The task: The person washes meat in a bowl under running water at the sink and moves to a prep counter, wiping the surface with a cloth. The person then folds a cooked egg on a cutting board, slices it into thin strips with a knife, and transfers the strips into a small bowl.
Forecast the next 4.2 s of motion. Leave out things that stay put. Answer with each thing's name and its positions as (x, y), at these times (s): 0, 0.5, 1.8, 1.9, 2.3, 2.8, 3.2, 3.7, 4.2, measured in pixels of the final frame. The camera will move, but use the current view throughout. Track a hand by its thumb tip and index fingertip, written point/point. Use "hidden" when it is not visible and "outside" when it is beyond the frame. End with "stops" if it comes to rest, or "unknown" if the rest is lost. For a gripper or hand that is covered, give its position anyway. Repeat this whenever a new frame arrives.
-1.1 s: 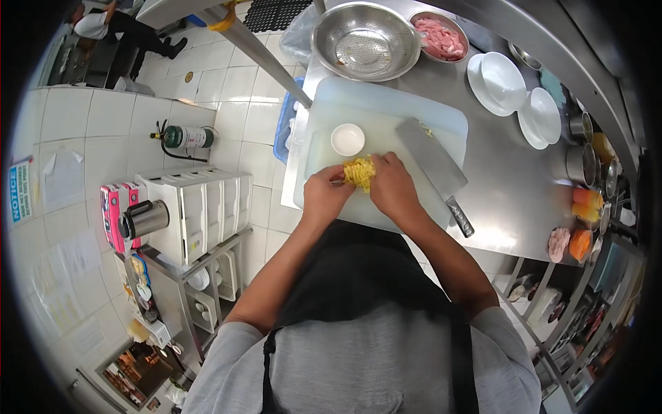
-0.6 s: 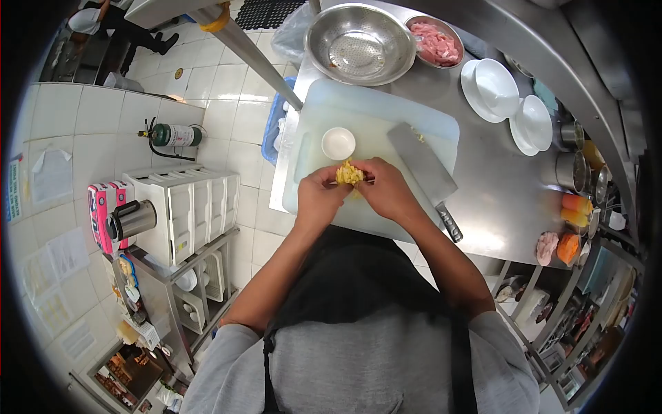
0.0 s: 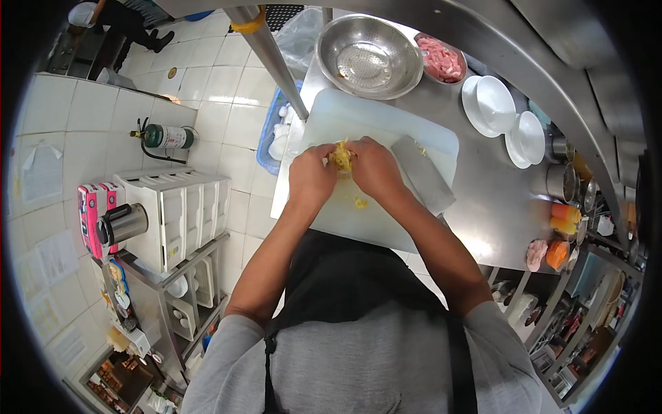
steel cleaver with dark handle: (426, 180) (426, 180) (411, 197) (409, 196) (416, 211) (390, 222) (375, 222) (364, 227) (386, 201)
small clump of yellow egg scraps: (361, 203) (361, 203) (361, 203) (361, 203) (361, 203) (361, 203) (355, 205) (341, 203) (350, 149)
left hand: (333, 162)/(332, 146) (330, 162)/(331, 145) (361, 203)/(382, 168) (351, 195)/(370, 160) (347, 211)/(340, 179) (360, 216)/(350, 188) (349, 214)/(336, 193) (339, 210)/(334, 194) (349, 158)/(349, 149)
right hand: (353, 159)/(350, 152) (372, 182)/(367, 174) (444, 239)/(434, 219) (444, 239)/(434, 218) (438, 254)/(434, 251) (408, 256)/(402, 260) (395, 256)/(391, 259) (387, 260)/(381, 263) (406, 244)/(403, 249)

